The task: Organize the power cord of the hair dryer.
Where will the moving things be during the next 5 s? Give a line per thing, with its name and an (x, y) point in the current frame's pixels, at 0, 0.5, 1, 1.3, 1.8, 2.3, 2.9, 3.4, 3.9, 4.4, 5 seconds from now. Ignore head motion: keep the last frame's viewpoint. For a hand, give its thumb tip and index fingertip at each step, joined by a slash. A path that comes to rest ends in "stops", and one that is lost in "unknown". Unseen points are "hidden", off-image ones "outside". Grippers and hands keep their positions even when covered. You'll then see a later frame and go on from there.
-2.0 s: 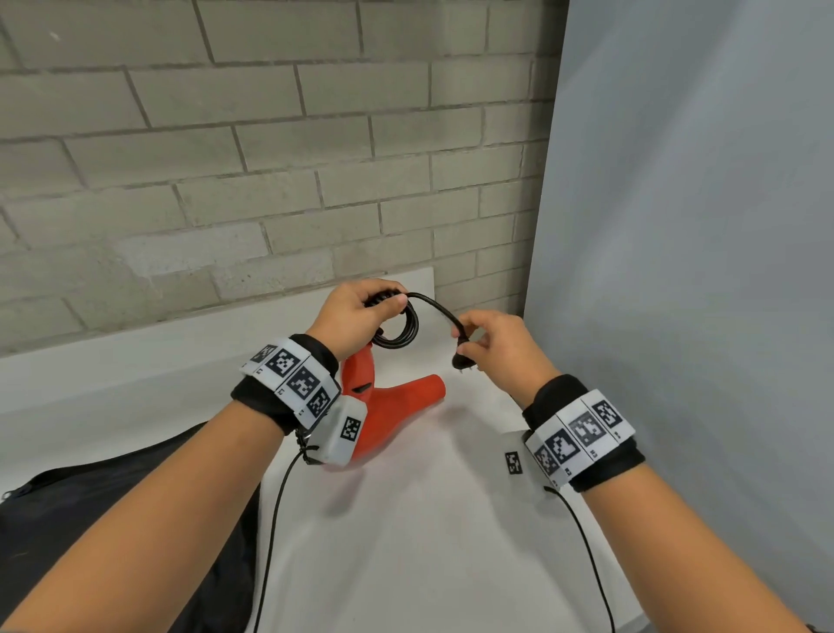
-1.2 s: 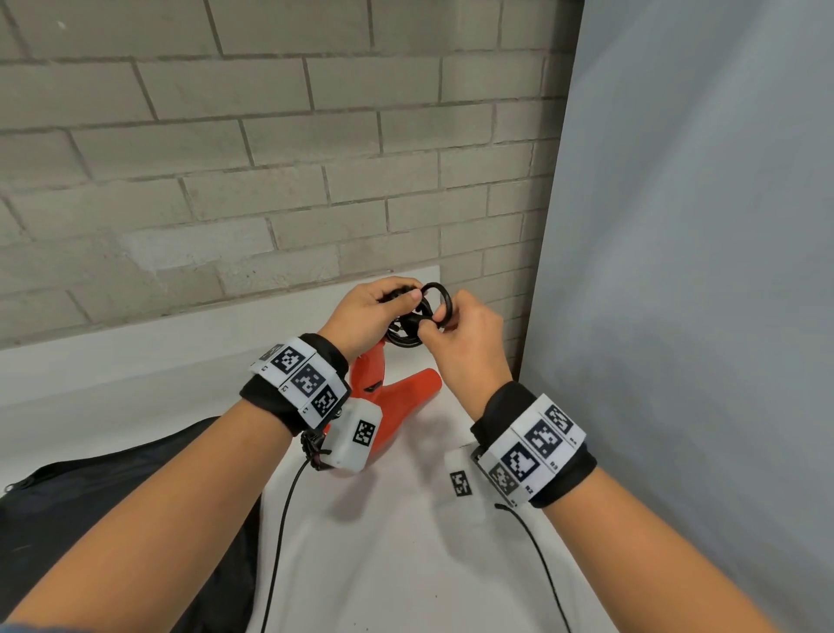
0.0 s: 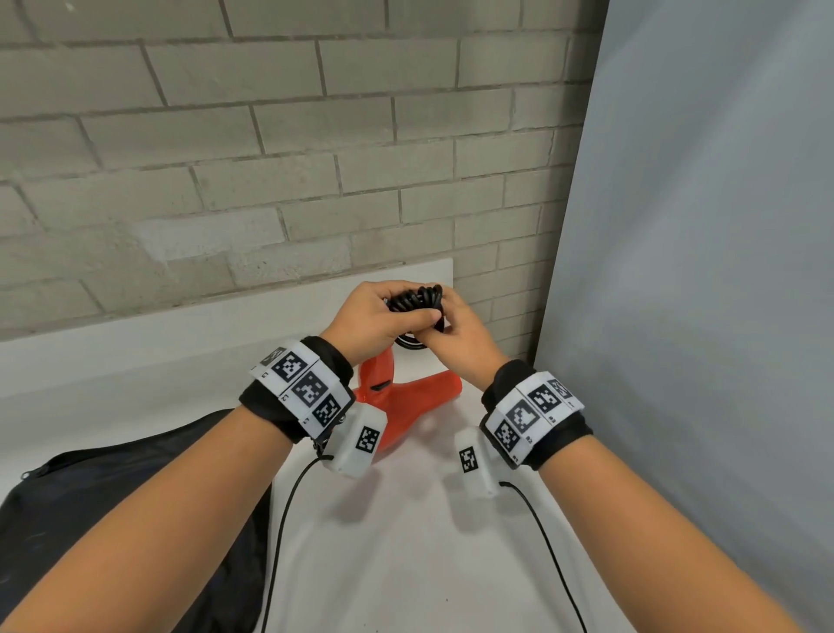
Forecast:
orange hair dryer: (396, 402) (397, 404) (396, 405) (400, 402) (398, 397) (397, 398) (397, 398) (400, 395) (401, 387) (403, 384) (385, 381)
coiled black power cord: (417, 307) (419, 326) (421, 329) (430, 332) (423, 320) (434, 314) (439, 310) (443, 309) (444, 307) (454, 306) (453, 323)
left hand: (434, 312)/(439, 290) (446, 308)/(447, 299) (450, 315)/(450, 301) (455, 321)/(457, 308) (431, 294)/(441, 290) (437, 291)/(447, 291) (447, 311)/(457, 292) (441, 318)/(454, 279) (441, 322)/(456, 275) (442, 320)/(468, 274) (475, 331)/(475, 304)
right hand: (411, 326)/(404, 302) (444, 323)/(436, 327) (461, 296)/(457, 292) (469, 303)/(467, 310) (441, 337)/(441, 305) (436, 330)/(451, 282) (444, 319)/(460, 268) (446, 316)/(468, 273) (443, 323)/(465, 279) (447, 312)/(485, 277) (446, 335)/(464, 308)

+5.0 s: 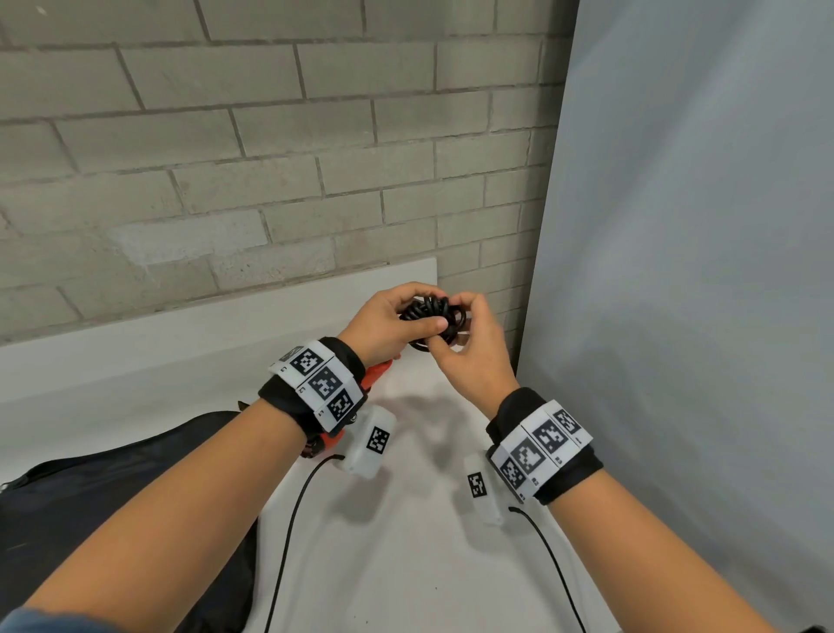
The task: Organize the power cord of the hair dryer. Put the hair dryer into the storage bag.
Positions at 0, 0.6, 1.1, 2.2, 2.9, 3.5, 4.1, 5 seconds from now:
orange hair dryer: (370, 378) (385, 394) (352, 384) (369, 389) (339, 378) stops
coiled black power cord: (434, 317) (453, 336) (493, 379) (497, 489) (489, 486) stops
black zippered storage bag: (98, 502) (98, 502) (98, 502) (98, 502) (98, 502) outside outside outside
left hand: (456, 324)/(455, 299) (470, 324)/(474, 304) (428, 427)/(450, 404) (412, 465)/(434, 459) (221, 462)/(227, 411) (164, 484)/(182, 430) (202, 414)/(225, 409) (129, 440)/(201, 442)
right hand: (428, 330)/(445, 303) (446, 332)/(450, 300) (494, 378)/(502, 365) (495, 482)/(510, 458) (267, 479)/(284, 452) (234, 533)/(235, 440) (248, 418)/(251, 415) (308, 475)/(330, 443)

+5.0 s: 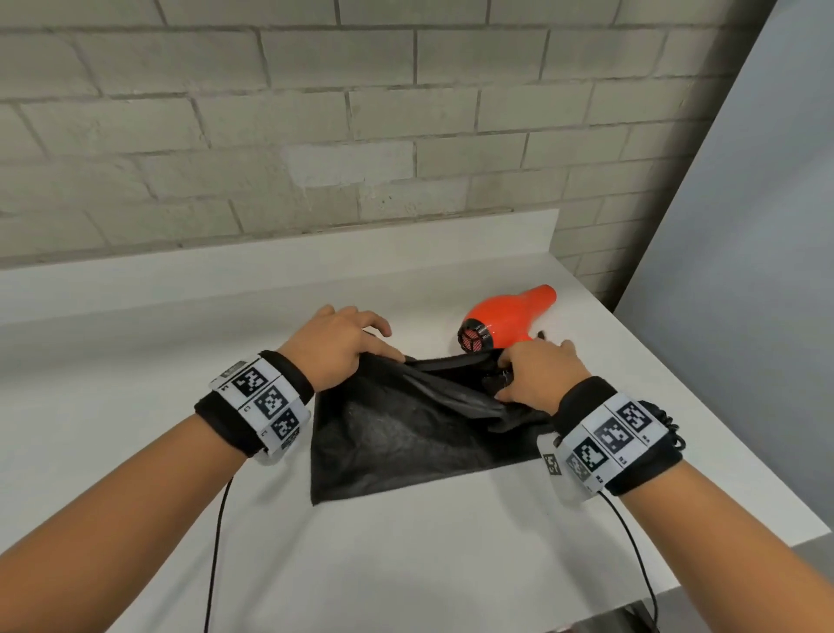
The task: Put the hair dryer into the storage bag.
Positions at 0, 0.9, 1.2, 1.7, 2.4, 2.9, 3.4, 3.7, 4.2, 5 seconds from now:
orange hair dryer: (506, 320) (506, 320) (506, 320) (506, 320) (507, 320) (518, 254) (618, 131) (525, 213) (465, 274) (450, 305)
coiled black power cord: (665, 423) (665, 423) (665, 423) (665, 423) (665, 423) (578, 392) (459, 350) (487, 373) hidden hidden
black zippered storage bag: (417, 424) (423, 368) (424, 381) (433, 400) (403, 371) (396, 371) (426, 385) (436, 379) (413, 366) (434, 347)
left hand: (353, 341)/(405, 352) (360, 389)/(371, 328) (351, 364)/(375, 366) (365, 441)/(393, 378) (341, 376)/(343, 327) (329, 366)/(349, 329) (368, 382)/(414, 347) (372, 366)/(413, 336) (337, 331)/(359, 302) (405, 257)/(434, 226)
right hand: (495, 391)/(506, 367) (506, 369)/(504, 335) (519, 355)/(497, 357) (503, 413)/(505, 338) (540, 377)/(542, 355) (549, 320)/(553, 291) (526, 246)/(539, 203) (478, 304)/(493, 270) (477, 355)/(468, 327) (483, 368)/(458, 329)

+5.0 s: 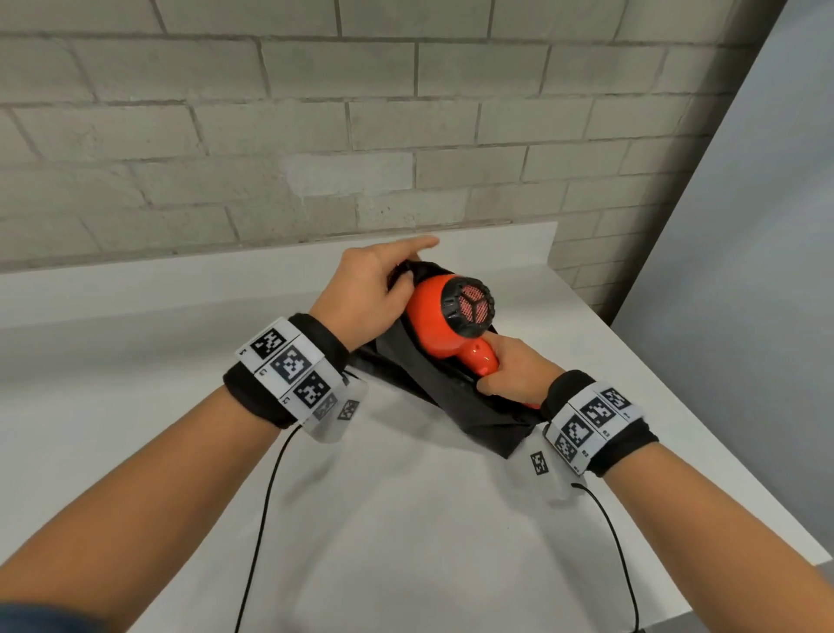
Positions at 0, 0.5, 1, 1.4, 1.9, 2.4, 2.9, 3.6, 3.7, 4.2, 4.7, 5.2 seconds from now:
orange hair dryer: (447, 320) (455, 352) (471, 356) (477, 367) (485, 344) (483, 307) hidden hidden hidden hidden hidden hidden
black zippered storage bag: (430, 376) (440, 391) (438, 379) (459, 400) (476, 366) (499, 348) (534, 325) (510, 343) (500, 343) (484, 359) (476, 374) (483, 355)
left hand: (402, 273)/(432, 242) (428, 305)/(469, 253) (418, 317)/(437, 295) (463, 388)/(483, 291) (455, 345)/(455, 268) (466, 323)/(450, 257) (445, 253)/(444, 255) (467, 274)/(475, 270) (468, 276)/(477, 273) (470, 307)/(468, 288) (479, 318)/(475, 295) (450, 288)/(443, 283)
right hand: (479, 386)/(455, 345) (475, 404)/(454, 363) (473, 414)/(450, 366) (475, 417)/(455, 376) (566, 382)/(544, 353) (603, 299)/(593, 297) (664, 251)/(641, 243) (563, 308)/(544, 284) (533, 315)/(521, 285) (490, 296)/(485, 277) (478, 294)/(477, 295) (551, 301)/(556, 328)

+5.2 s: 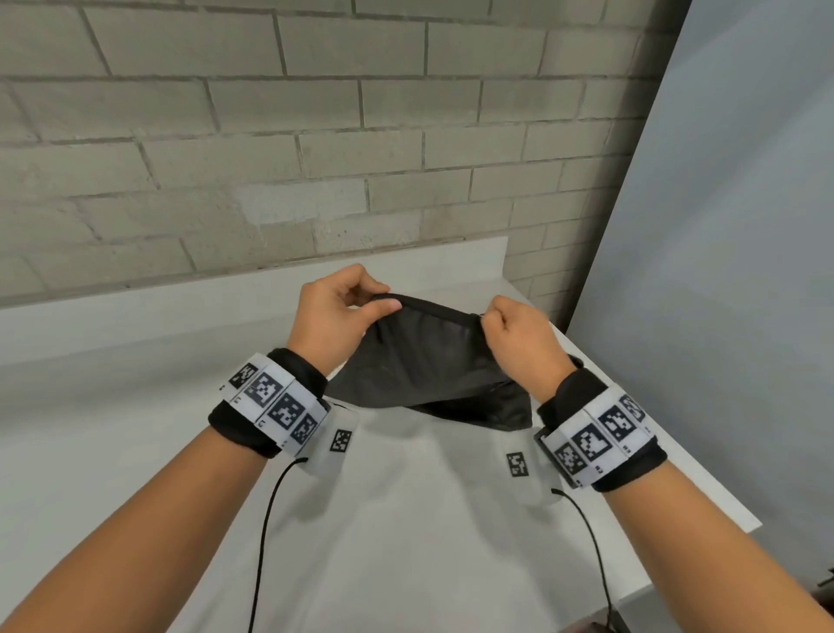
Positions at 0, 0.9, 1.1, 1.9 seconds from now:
black zippered storage bag: (433, 363) (438, 367) (444, 357) (476, 323)
left hand: (397, 302)/(388, 298) (357, 314)/(383, 322) (351, 284)/(381, 287) (408, 288)/(408, 272)
right hand: (493, 308)/(497, 332) (541, 320)/(555, 304) (564, 300)/(564, 293) (532, 268)/(517, 268)

